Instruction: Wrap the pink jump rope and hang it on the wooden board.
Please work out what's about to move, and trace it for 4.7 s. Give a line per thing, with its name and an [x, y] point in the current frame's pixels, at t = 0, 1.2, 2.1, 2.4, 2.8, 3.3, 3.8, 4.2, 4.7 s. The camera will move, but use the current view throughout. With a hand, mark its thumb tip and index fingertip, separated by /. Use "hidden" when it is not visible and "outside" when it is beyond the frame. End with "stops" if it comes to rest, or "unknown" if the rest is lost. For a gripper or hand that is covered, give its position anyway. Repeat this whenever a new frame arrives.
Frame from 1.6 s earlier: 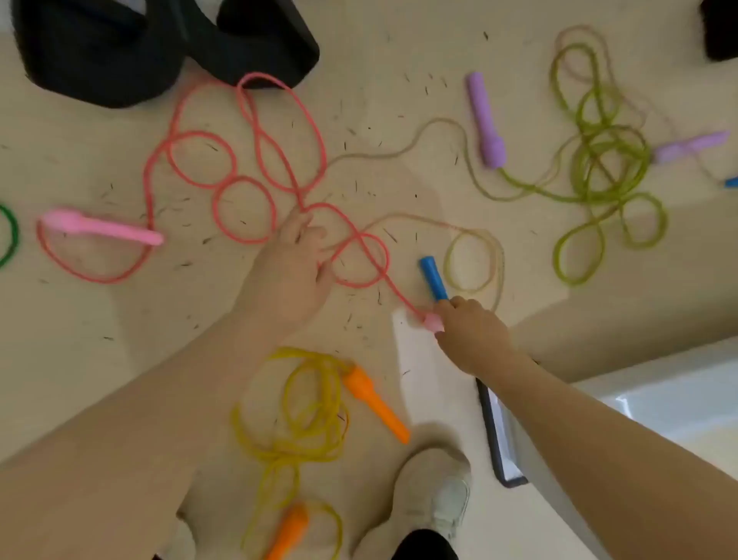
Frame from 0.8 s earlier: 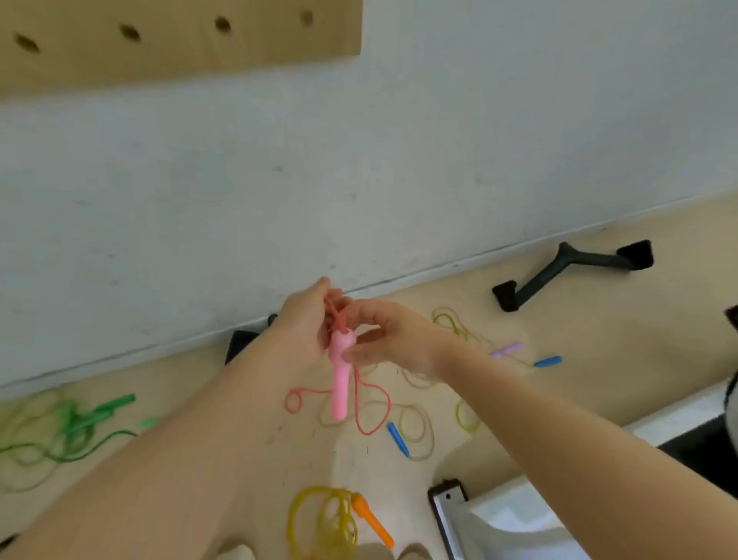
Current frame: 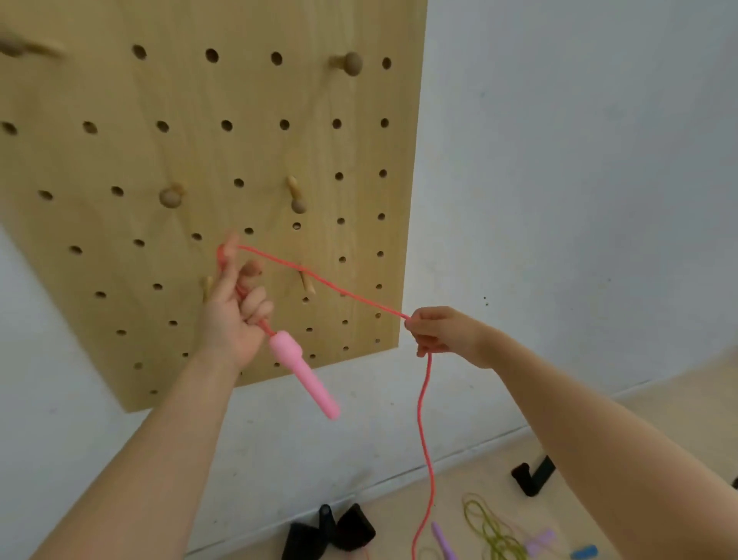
pink jump rope: [317, 283] [407, 365] [296, 372] [331, 371] [365, 379] [364, 360] [355, 392] [355, 407] [372, 380]
left hand: [240, 255]/[246, 230] [379, 275]/[386, 324] [283, 302]/[288, 269] [319, 306]/[343, 327] [359, 312]/[362, 350] [319, 302]/[333, 335] [363, 334]/[368, 349] [379, 319]/[377, 374] [339, 308]/[358, 352]
right hand: [405, 325]/[420, 339] [399, 269]/[405, 307] [344, 392]/[355, 397] [321, 342]/[346, 323] [365, 334]/[347, 286] [431, 329]/[436, 355] [370, 394]/[370, 397] [339, 395]/[319, 320] [374, 316]/[369, 325]

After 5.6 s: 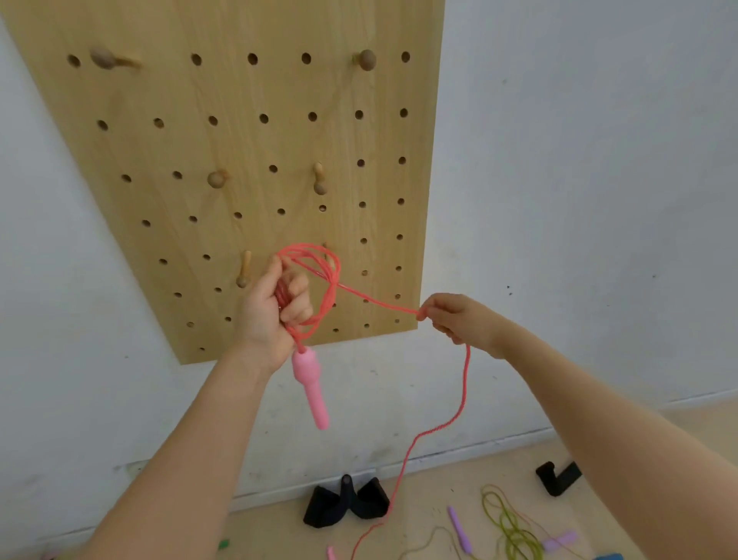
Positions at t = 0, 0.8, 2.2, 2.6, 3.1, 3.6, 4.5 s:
pink jump rope: [321, 294] [365, 331] [363, 328] [320, 327] [346, 324] [366, 337] [363, 354]
left hand: [283, 256]/[298, 270] [357, 273]/[344, 319] [395, 312]/[368, 322] [286, 265]/[300, 290] [356, 297]/[368, 310] [359, 284]/[341, 323] [364, 300]/[344, 332]
right hand: [429, 312]/[420, 327] [389, 292]/[406, 300] [379, 295]/[411, 284] [400, 324]/[395, 341] [365, 353]/[370, 362] [380, 277]/[395, 299] [379, 283]/[391, 285]

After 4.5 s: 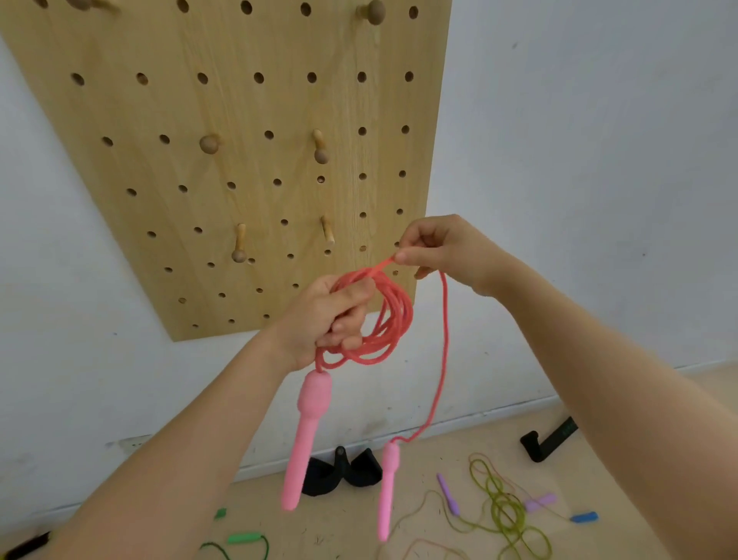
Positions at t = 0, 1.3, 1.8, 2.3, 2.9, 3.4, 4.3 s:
pink jump rope: [375, 329] [346, 304] [337, 296] [386, 266] [347, 181] [370, 20] [361, 28]
left hand: [376, 274]/[357, 306] [301, 232]/[321, 257] [322, 243]/[321, 270] [359, 208]/[354, 246] [327, 146]/[334, 163] outside [359, 25]/outside
right hand: [390, 256]/[402, 259] [378, 284]/[381, 314] [356, 331]/[348, 339] [368, 234]/[376, 242] [363, 129]/[357, 145] outside outside

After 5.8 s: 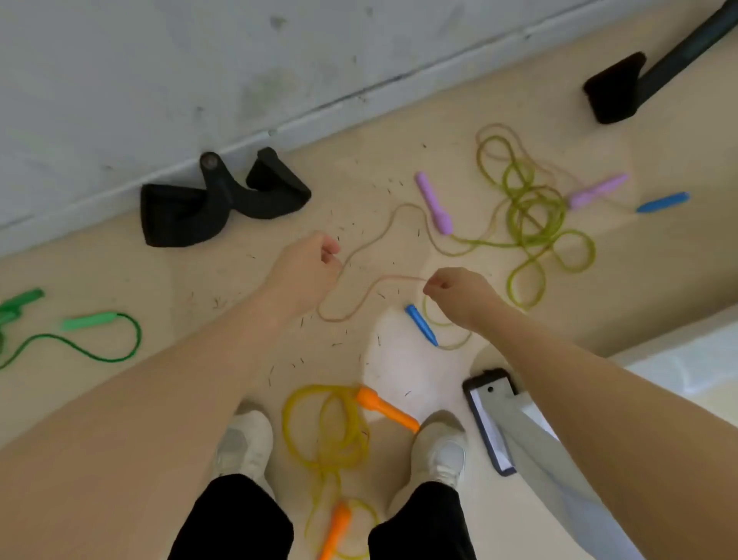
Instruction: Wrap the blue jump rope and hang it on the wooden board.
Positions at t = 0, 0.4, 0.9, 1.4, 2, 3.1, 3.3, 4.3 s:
jump rope with blue handles: [398, 248] [401, 286] [499, 255] hidden hidden hidden hidden hidden
left hand: [333, 254]/[341, 246] [369, 282]/[374, 278] [440, 280]/[472, 218] unknown
right hand: [434, 282]/[430, 288] [420, 330]/[431, 328] [429, 261]/[422, 273] unknown

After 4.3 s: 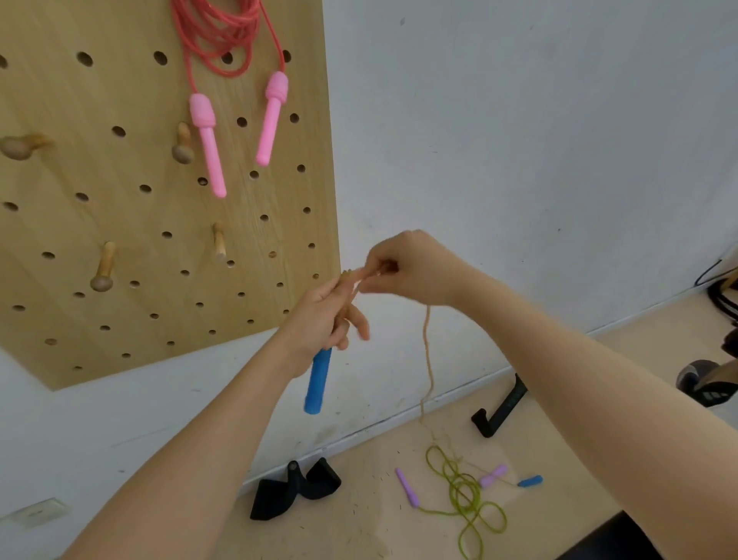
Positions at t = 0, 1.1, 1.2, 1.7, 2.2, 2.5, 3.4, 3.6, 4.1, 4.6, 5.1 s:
jump rope with blue handles: [346, 294] [325, 293] [302, 297] [293, 293] [313, 283] [314, 293] [306, 270] [287, 286] [308, 255] [320, 285] [281, 278]
left hand: [352, 278]/[374, 288] [309, 232]/[322, 221] [297, 250]/[294, 239] [268, 255]/[323, 252] [323, 258]/[329, 298] [315, 257]/[334, 273] [281, 227]/[294, 241] [267, 244]/[293, 249] [292, 211]/[317, 209] [313, 241]/[351, 283] [293, 252]/[305, 270]
right hand: [354, 284]/[367, 290] [342, 319]/[337, 334] [341, 352]/[327, 333] [320, 259]/[324, 283] [320, 274]/[329, 285] [354, 320]/[373, 332] [344, 289]/[354, 322] [331, 341]/[330, 348] [332, 291]/[340, 320] [320, 248]/[338, 258] [306, 323]/[305, 330]

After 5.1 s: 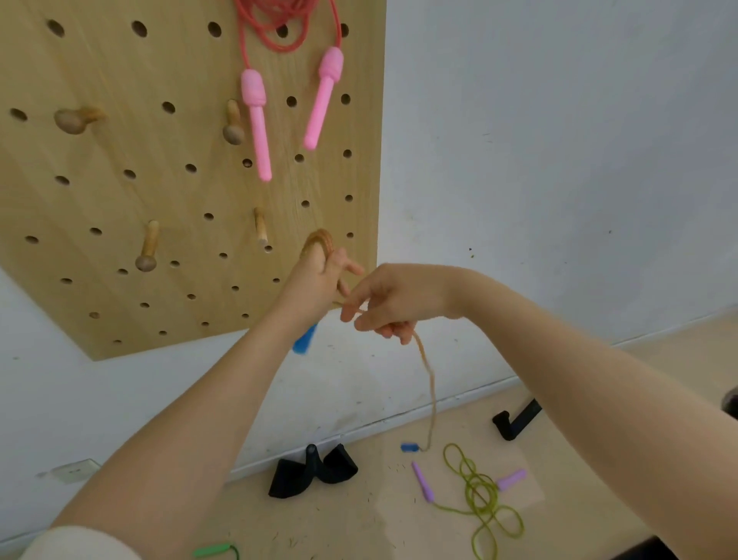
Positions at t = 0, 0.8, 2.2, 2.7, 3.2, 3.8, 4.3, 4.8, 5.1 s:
jump rope with blue handles: [329, 271] [324, 295] [352, 294] [330, 285] [229, 173] [227, 119] [230, 129] stops
left hand: [342, 244]/[351, 263] [317, 243]/[348, 303] [330, 247]/[361, 257] [298, 239]/[310, 282] [206, 165]/[214, 162] [210, 105]/[214, 106] [216, 110]/[205, 110] [234, 121]/[208, 99] [254, 168]/[199, 94]
right hand: [354, 322]/[351, 328] [332, 282]/[338, 294] [357, 309]/[355, 318] [318, 273]/[327, 293] [244, 159]/[242, 150] [245, 107]/[256, 106] [259, 150]/[259, 157] [259, 124]/[254, 144] [276, 151]/[269, 164]

